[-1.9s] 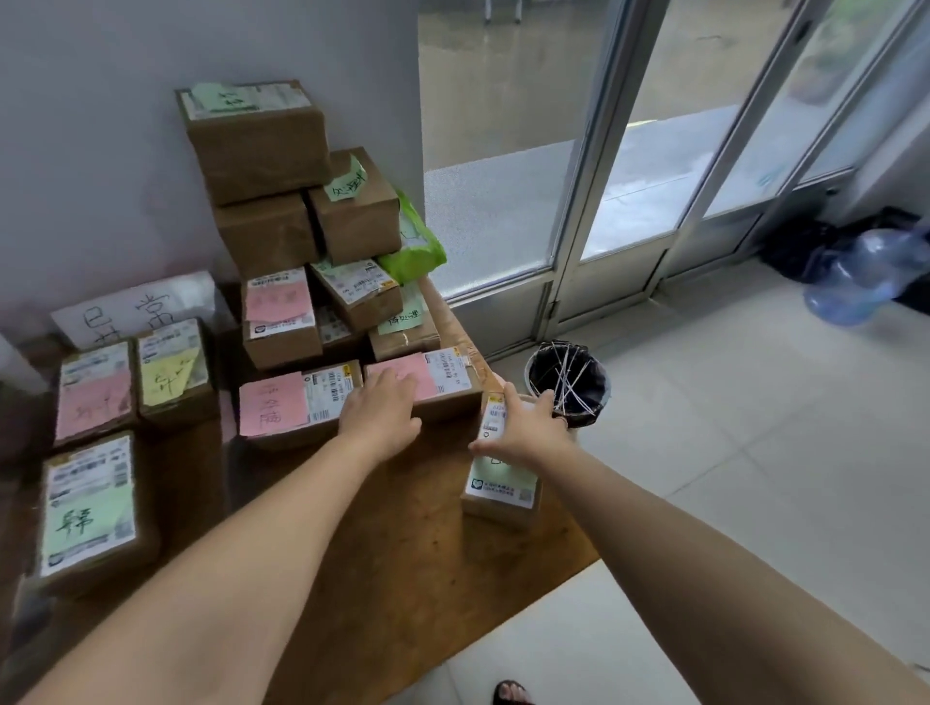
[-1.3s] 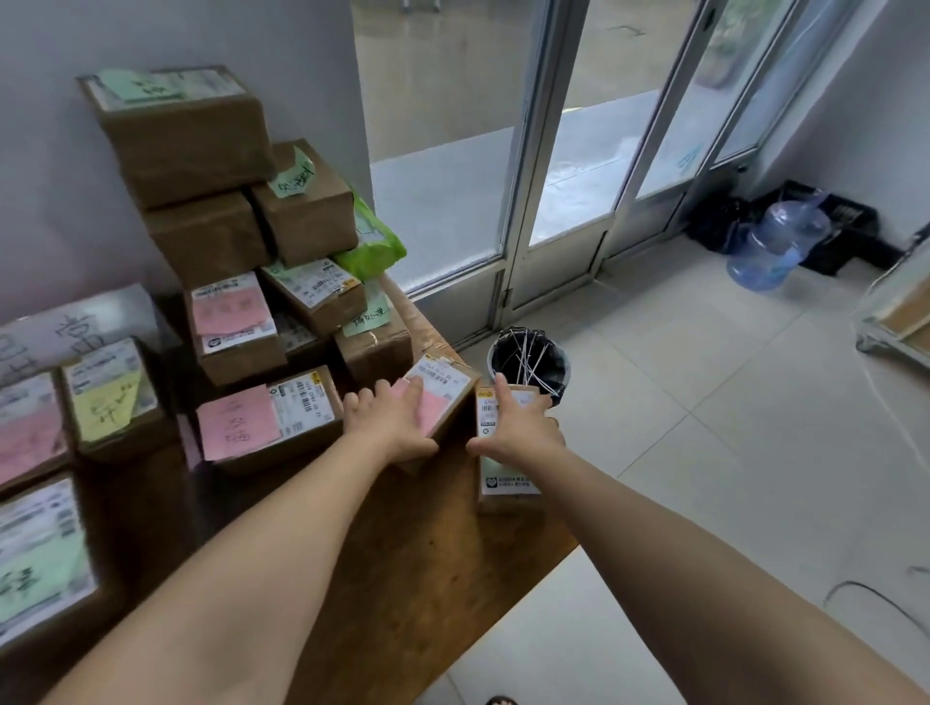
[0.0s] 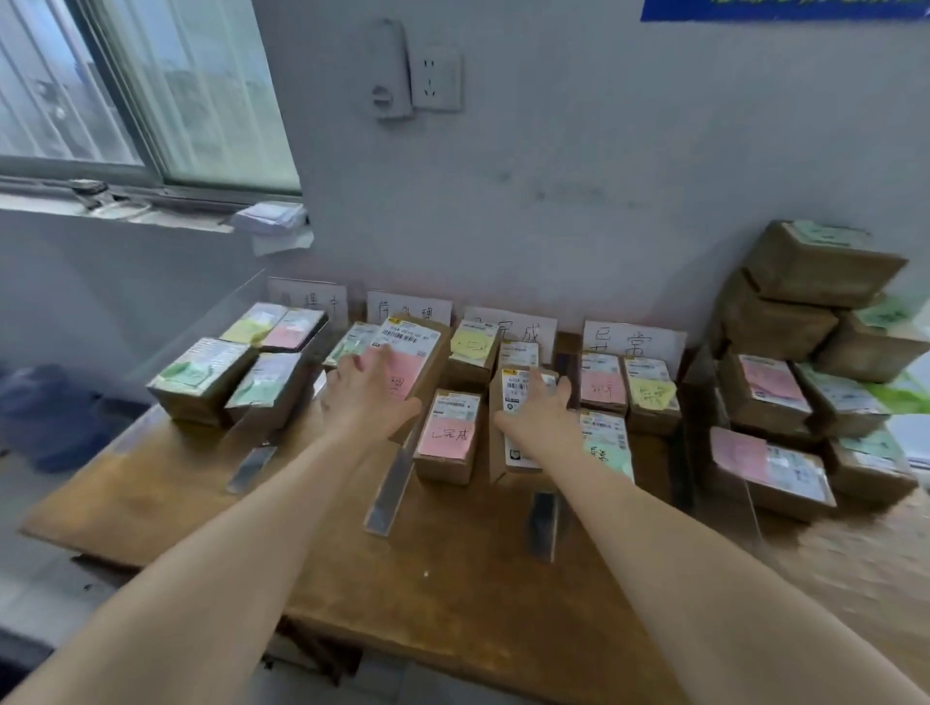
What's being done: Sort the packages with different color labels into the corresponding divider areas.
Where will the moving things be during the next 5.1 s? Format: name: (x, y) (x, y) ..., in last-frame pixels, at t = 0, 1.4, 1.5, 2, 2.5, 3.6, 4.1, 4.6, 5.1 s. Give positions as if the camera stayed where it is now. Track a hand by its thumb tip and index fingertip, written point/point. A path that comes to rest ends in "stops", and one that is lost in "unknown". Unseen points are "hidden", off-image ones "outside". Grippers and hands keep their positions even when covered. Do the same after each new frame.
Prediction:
small cardboard box with pink note: (400, 366) (376, 409) (378, 409) (367, 410) stops
small cardboard box with green note: (523, 424) (504, 435) (504, 435) (495, 424) stops
small cardboard box with pink note: (772, 472) (772, 472) (772, 472) (772, 472) (772, 472) (732, 478) (729, 525) (723, 519) (723, 519)
left hand: (416, 397)/(383, 346) (396, 422)/(368, 390) (397, 419)/(370, 390) (435, 372)/(436, 357) (704, 420)/(700, 415) (788, 497)/(823, 457) (815, 488)/(761, 444) (812, 404)/(788, 384) (817, 259)/(797, 239)
right hand: (493, 412)/(533, 364) (478, 414)/(500, 394) (478, 416)/(501, 395) (513, 397)/(526, 382) (772, 455)/(772, 439) (923, 477)/(908, 463) (904, 464)/(877, 443) (887, 399)/(866, 382) (893, 265)/(902, 241)

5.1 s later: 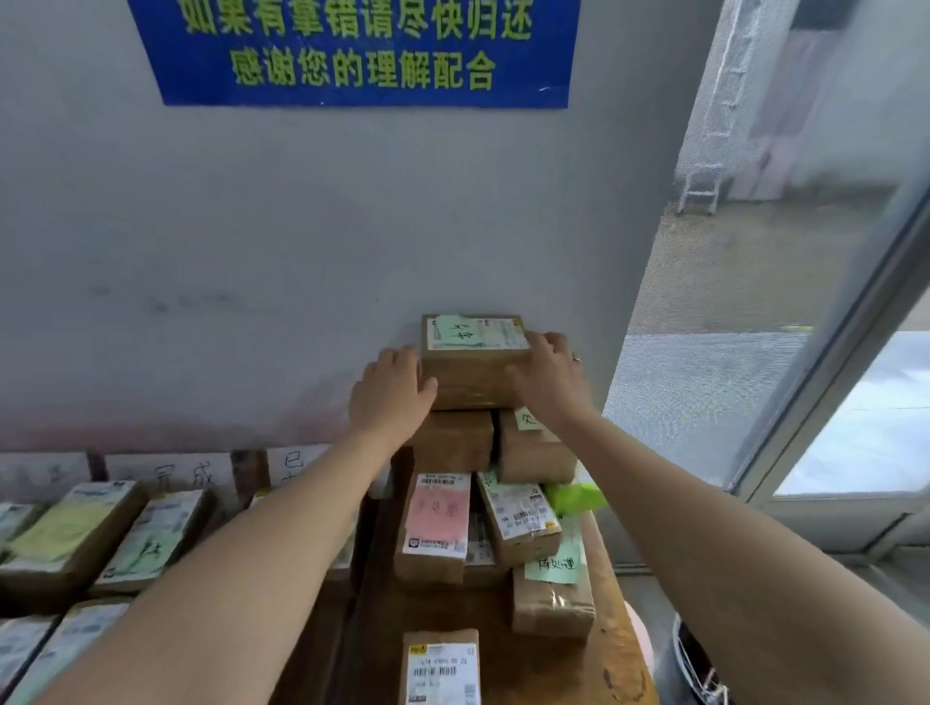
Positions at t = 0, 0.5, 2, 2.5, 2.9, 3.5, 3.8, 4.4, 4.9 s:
small cardboard box with pink note: (440, 680) (440, 680) (432, 681) (354, 534) (175, 550) (191, 538) (206, 535) (201, 545) (140, 576)
large cardboard box with shipping label and green note: (475, 359) (470, 343) (563, 664) (488, 579) (312, 585) (280, 611) (292, 619) (295, 668) (284, 668)
left hand: (432, 371)/(418, 345) (441, 345)/(423, 333) outside/(444, 642) (405, 597)/(339, 524) (191, 616)/(116, 541) (161, 590)/(131, 516) (166, 586)/(145, 513) (153, 602)/(136, 524) (84, 654)/(29, 568)
right hand: (516, 366)/(529, 333) (497, 323)/(509, 312) (568, 617)/(573, 607) (499, 523)/(499, 527) (307, 520)/(351, 506) (266, 544)/(336, 538) (269, 552)/(334, 545) (311, 612)/(330, 551) (235, 619)/(245, 582)

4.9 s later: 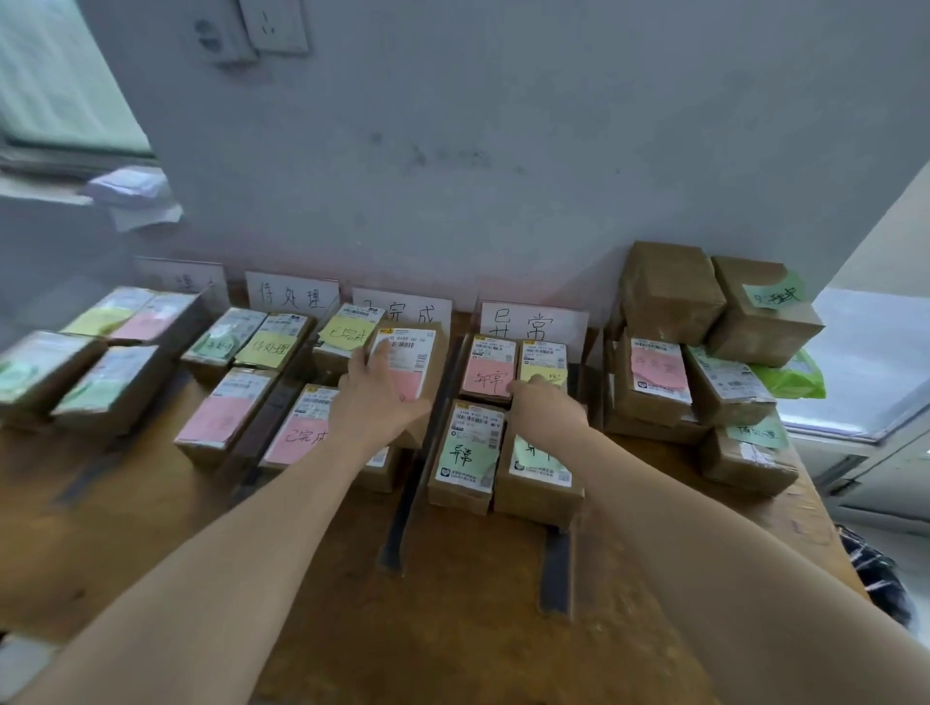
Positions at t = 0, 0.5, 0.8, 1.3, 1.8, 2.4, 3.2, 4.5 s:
small cardboard box with pink note: (404, 376) (320, 384) (255, 447) (204, 549) (183, 462) (281, 415) (126, 330) (114, 397)
left hand: (427, 400)/(384, 336) (352, 426)/(311, 346) (236, 409)/(245, 390) (226, 468)/(238, 470) (200, 412)/(214, 440) (289, 365)/(315, 390) (96, 333)/(118, 328) (115, 370)/(133, 359)
right hand: (511, 408)/(508, 387) (344, 374)/(376, 342) (303, 417)/(346, 392) (272, 509)/(294, 502) (260, 406)/(281, 408) (360, 367)/(375, 375) (201, 295)/(231, 293) (180, 389)/(193, 370)

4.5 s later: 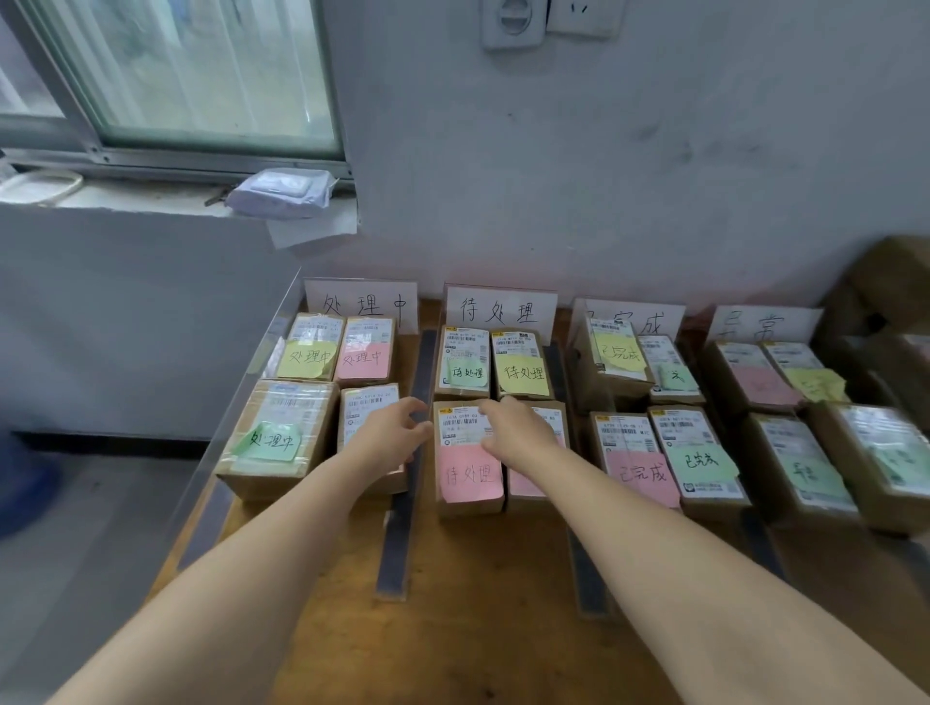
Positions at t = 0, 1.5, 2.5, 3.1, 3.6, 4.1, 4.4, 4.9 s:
cardboard box with yellow note: (894, 279) (894, 279) (894, 279) (894, 279) (908, 280) outside outside outside
left hand: (432, 422)/(427, 404) (605, 395)/(598, 380) outside outside outside outside outside outside
right hand: (486, 433)/(479, 410) (650, 410)/(651, 387) outside outside outside outside outside outside

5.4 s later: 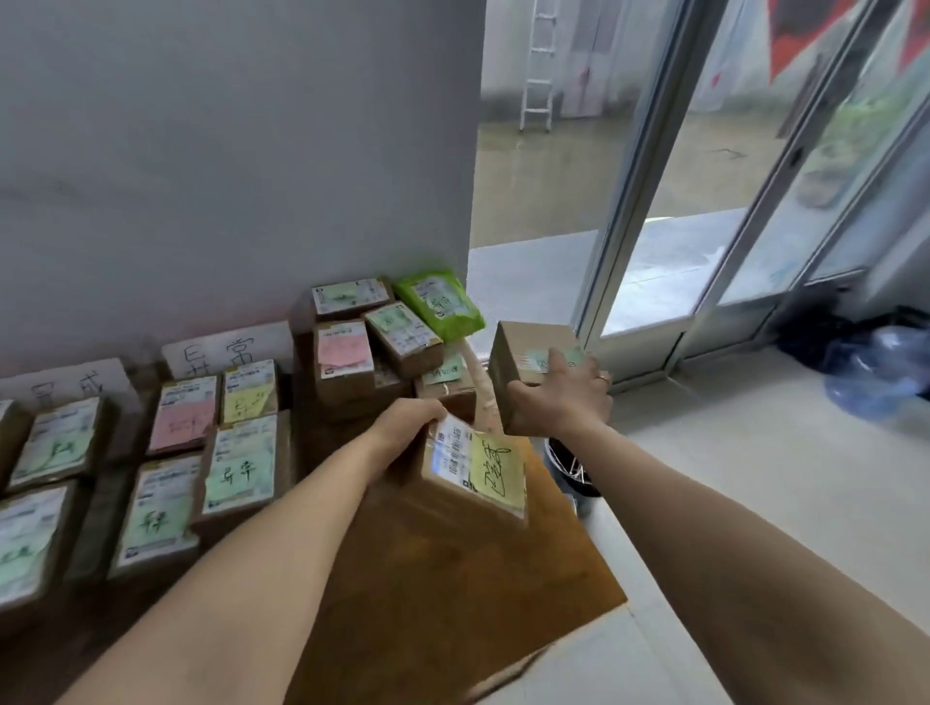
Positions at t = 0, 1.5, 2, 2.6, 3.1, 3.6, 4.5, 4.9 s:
cardboard box with yellow note: (472, 477) (463, 522) (453, 522) (400, 405) outside outside (17, 667) (17, 667)
plain brown box with green note: (538, 375) (414, 372) (325, 435) (251, 403) outside outside outside outside
left hand: (445, 415)/(452, 433) (434, 385)/(403, 393) (348, 426)/(275, 431) (259, 397)/(190, 391) outside outside outside outside
right hand: (511, 381)/(550, 359) (419, 442)/(454, 345) (427, 551)/(415, 451) (358, 417)/(380, 353) outside outside outside outside

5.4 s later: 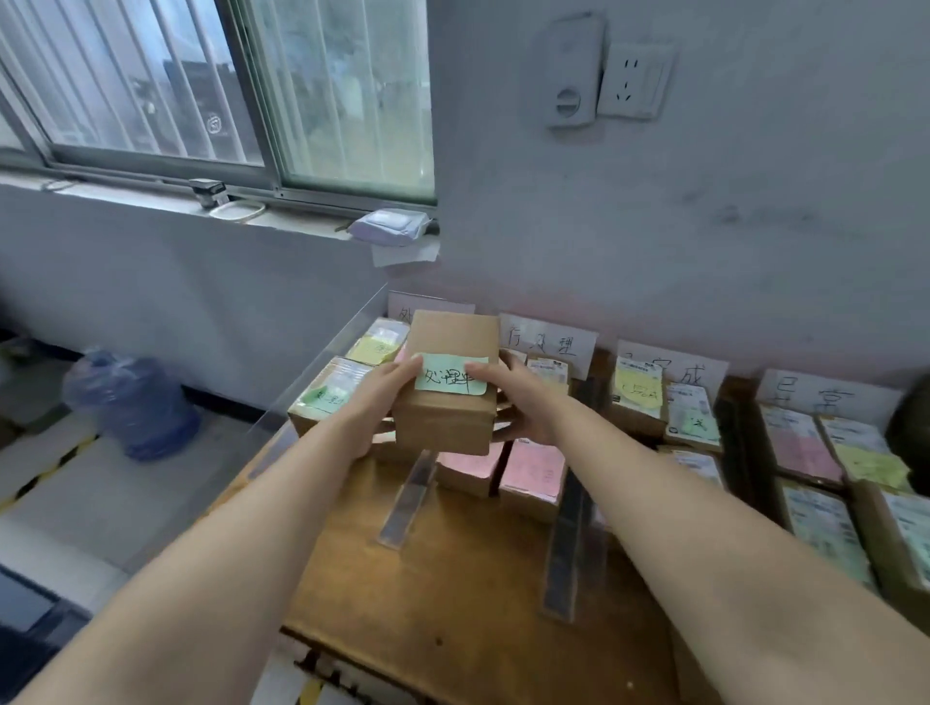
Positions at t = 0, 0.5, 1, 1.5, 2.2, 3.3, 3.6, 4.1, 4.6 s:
plain brown box with green note: (449, 381) (282, 423) (280, 469) (264, 464) (254, 464) hidden hidden hidden hidden
left hand: (423, 356)/(426, 368) (276, 397)/(276, 393) (258, 427)/(268, 419) (260, 433)/(267, 424) (386, 409)/(390, 402) outside outside outside outside
right hand: (459, 369)/(483, 356) (310, 413)/(338, 415) (298, 466)/(342, 469) (306, 458)/(331, 452) (457, 429)/(466, 409) outside outside outside outside

